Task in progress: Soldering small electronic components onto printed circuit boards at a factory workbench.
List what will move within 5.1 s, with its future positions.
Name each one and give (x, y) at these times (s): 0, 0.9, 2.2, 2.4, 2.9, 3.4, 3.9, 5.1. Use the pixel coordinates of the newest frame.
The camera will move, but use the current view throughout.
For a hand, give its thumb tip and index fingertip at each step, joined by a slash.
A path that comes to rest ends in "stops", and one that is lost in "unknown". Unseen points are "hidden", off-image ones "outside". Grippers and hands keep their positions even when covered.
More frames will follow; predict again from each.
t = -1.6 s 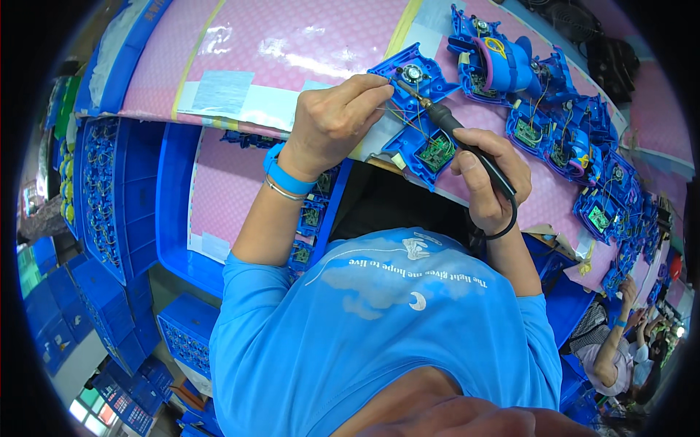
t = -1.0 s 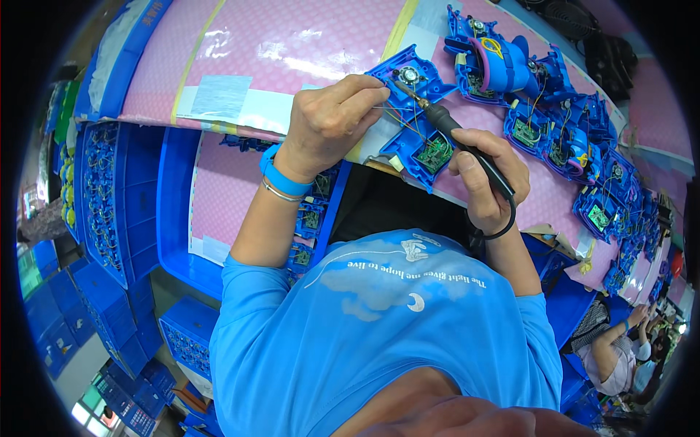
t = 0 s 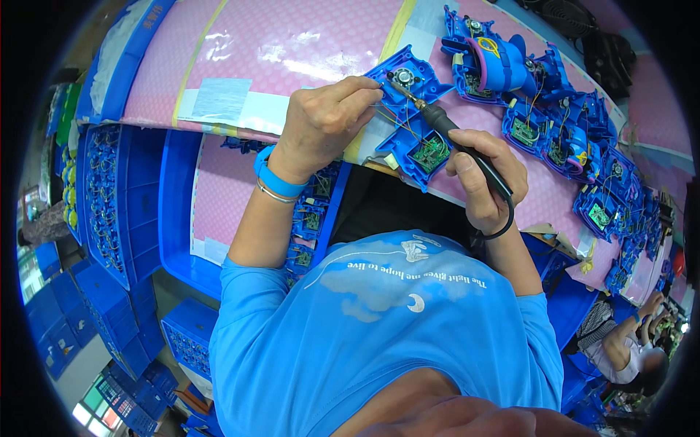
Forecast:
black soldering iron: (447, 128) (466, 137) (472, 133) (477, 133) (528, 143) (558, 134) (508, 19) (589, 78)
thin solder wire: (380, 105) (387, 126) (393, 108) (393, 109) (398, 134) (357, 150) (317, 168) hidden
open blue toy housing with circuit board: (412, 115) (412, 115) (412, 115) (412, 115) (415, 112) (256, 45) (249, 66) (227, 53)
blue toy housing with purple rim and yellow emblem: (500, 63) (500, 63) (500, 63) (500, 63) (500, 63) (500, 63) (491, 50) (551, 86)
left hand: (371, 105)/(375, 96) (378, 122)/(387, 112) (388, 108)/(398, 98) (388, 108)/(398, 98) (385, 146)/(406, 127) (216, 60)/(236, 38) (327, 81)/(327, 65) (203, 65)/(213, 48)
right hand: (462, 157)/(457, 132) (480, 167)/(475, 141) (487, 168)/(484, 140) (492, 172)/(489, 143) (537, 178)/(536, 152) (549, 165)/(552, 143) (479, 64)/(494, 25) (553, 88)/(576, 74)

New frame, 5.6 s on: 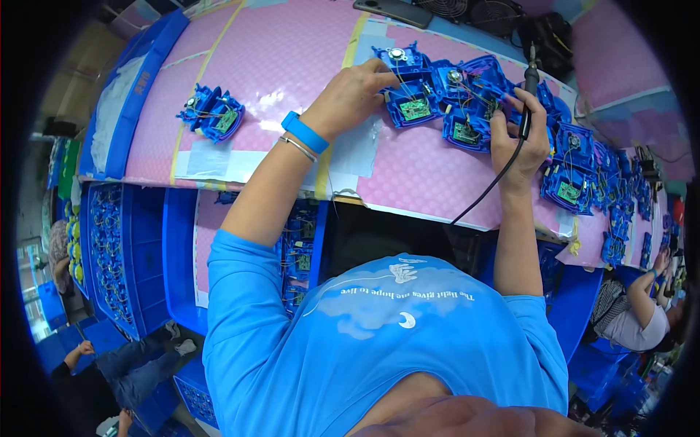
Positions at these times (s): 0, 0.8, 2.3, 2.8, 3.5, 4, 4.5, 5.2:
black soldering iron: (530, 90) (410, 146) (395, 156) (393, 155) (393, 149) (390, 149) (399, 145) (392, 148)
thin solder wire: hidden (344, 175) hidden (336, 134) (326, 134) (330, 133) (334, 155) (340, 151)
open blue toy housing with circuit board: (407, 85) (366, 144) stops
left hand: (384, 96)/(399, 85) (359, 176)/(350, 153) unknown
right hand: (501, 107)/(516, 88) (397, 198)/(404, 165) (410, 188)/(405, 172) (408, 186)/(403, 170) (413, 171)/(406, 152) (411, 171)/(402, 152) (419, 168)/(413, 149) (413, 168)/(405, 150)

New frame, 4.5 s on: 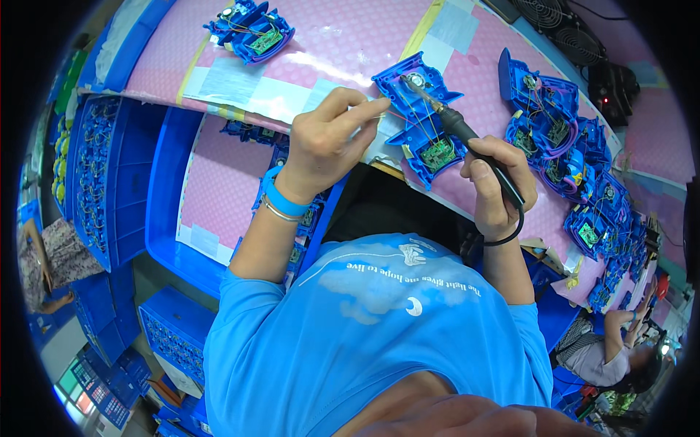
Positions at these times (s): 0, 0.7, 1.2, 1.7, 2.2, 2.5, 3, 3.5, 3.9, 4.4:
black soldering iron: (463, 132) (453, 132) (457, 131) (457, 131) (473, 136) (466, 136) (464, 135) (476, 138) (488, 139) (530, 155)
thin solder wire: (383, 116) (389, 113) (389, 112) (389, 112) (399, 121) (406, 116) (406, 114) (405, 113) (388, 123) hidden
open blue toy housing with circuit board: (423, 118) (423, 118) (423, 118) (423, 118) (423, 118) (423, 118) (423, 118) (423, 118) (423, 118) (392, 78)
left hand: (372, 119)/(381, 108) (382, 111)/(387, 101) (381, 109)/(388, 100) (381, 109)/(386, 101) (390, 116)/(404, 105) (398, 114)/(408, 101) (397, 115)/(407, 101) (398, 111)/(408, 102) (390, 129)/(398, 112) (356, 70)/(377, 66)
right hand: (477, 164)/(476, 142) (468, 161)/(465, 139) (472, 162)/(469, 140) (471, 164)/(470, 142) (491, 170)/(489, 147) (483, 171)/(480, 149) (480, 169)/(477, 146) (490, 173)/(490, 149) (502, 177)/(501, 151) (538, 189)/(540, 164)

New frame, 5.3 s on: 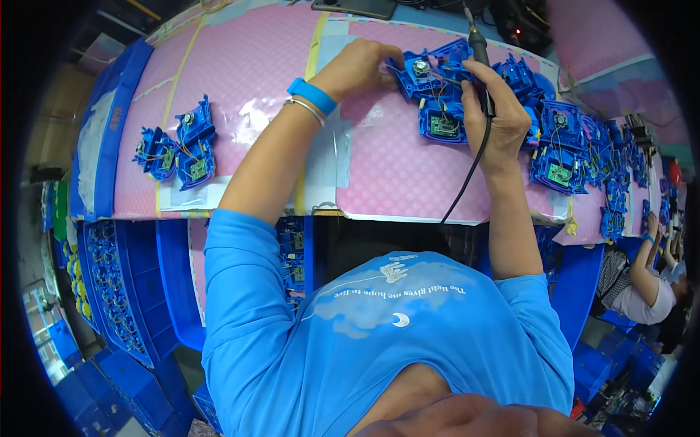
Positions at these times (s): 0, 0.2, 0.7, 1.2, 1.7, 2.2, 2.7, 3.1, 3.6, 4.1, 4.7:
black soldering iron: (480, 60) (490, 63) (424, 142) (416, 150) (408, 162) (393, 179) (391, 178) (394, 177) (381, 174) (378, 174) (389, 174)
thin solder wire: hidden hidden (328, 210) (334, 184) (314, 169) (318, 156) (321, 158) (321, 157) (315, 157) (316, 155) (325, 172)
open blue toy housing with circuit board: (433, 96) (426, 98) (353, 165) (362, 161) (356, 165) stops
left hand: (392, 82)/(401, 64) (387, 89)/(392, 71) (334, 192)/(328, 165) (334, 171)/(338, 147) (308, 193)/(315, 164) (314, 159)/(303, 131) (321, 162)/(307, 136) (320, 160)/(308, 135) (311, 164)/(298, 141) (313, 161)/(301, 135) (323, 172)/(324, 159)
right hand: (473, 85)/(469, 65) (473, 83)/(479, 67) (406, 180)/(415, 161) (388, 221)/(404, 177) (398, 216)/(401, 187) (410, 212)/(400, 189) (408, 206)/(395, 188) (411, 208)/(398, 187) (400, 198)/(386, 181) (397, 198)/(384, 182) (409, 195)/(395, 178)

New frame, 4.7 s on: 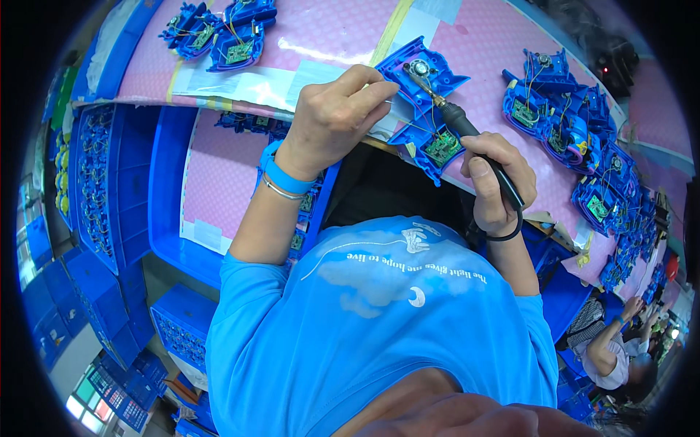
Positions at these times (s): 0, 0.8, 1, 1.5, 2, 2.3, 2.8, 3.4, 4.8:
black soldering iron: (465, 130) (457, 126) (456, 125) (460, 127) (470, 131) (473, 134) (469, 129) (478, 131) (486, 137)
thin solder wire: (388, 102) (392, 105) (391, 104) (391, 101) (389, 127) (397, 131) (409, 111) (408, 105) (403, 116)
left hand: (384, 101)/(394, 87) (385, 101)/(392, 90) (383, 101)/(390, 90) (383, 100)/(390, 90) (381, 123)/(392, 111) (390, 124)/(401, 109) (399, 107)/(414, 91) (398, 104)/(408, 90) (389, 107)/(408, 93)
right hand: (478, 161)/(469, 137) (468, 155)/(459, 135) (467, 155)/(459, 134) (471, 160)/(463, 137) (481, 165)/(476, 140) (486, 168)/(480, 143) (482, 163)/(475, 141) (490, 169)/(485, 143) (498, 175)/(491, 149)

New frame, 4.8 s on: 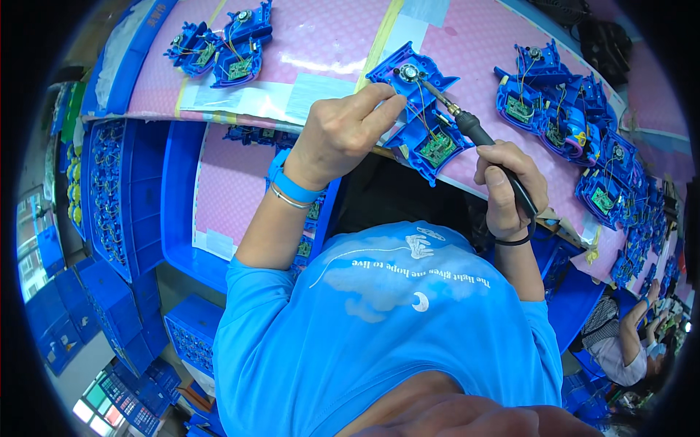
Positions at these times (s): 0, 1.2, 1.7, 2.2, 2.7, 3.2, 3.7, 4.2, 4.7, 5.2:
black soldering iron: (478, 134) (470, 129) (483, 130) (477, 133) (468, 131) (467, 130) (476, 131) (464, 130) (461, 128) (468, 129)
thin solder wire: (398, 121) (399, 110) (389, 110) (398, 114) (398, 115) (396, 114) (377, 117) (395, 116) stops
right hand: (492, 172)/(485, 146) (486, 164)/(477, 141) (495, 167)/(488, 141) (487, 165)/(480, 143) (481, 164)/(472, 142) (480, 164)/(473, 142) (487, 165)/(481, 140) (475, 162)/(467, 141) (476, 159)/(465, 139) (480, 163)/(471, 140)

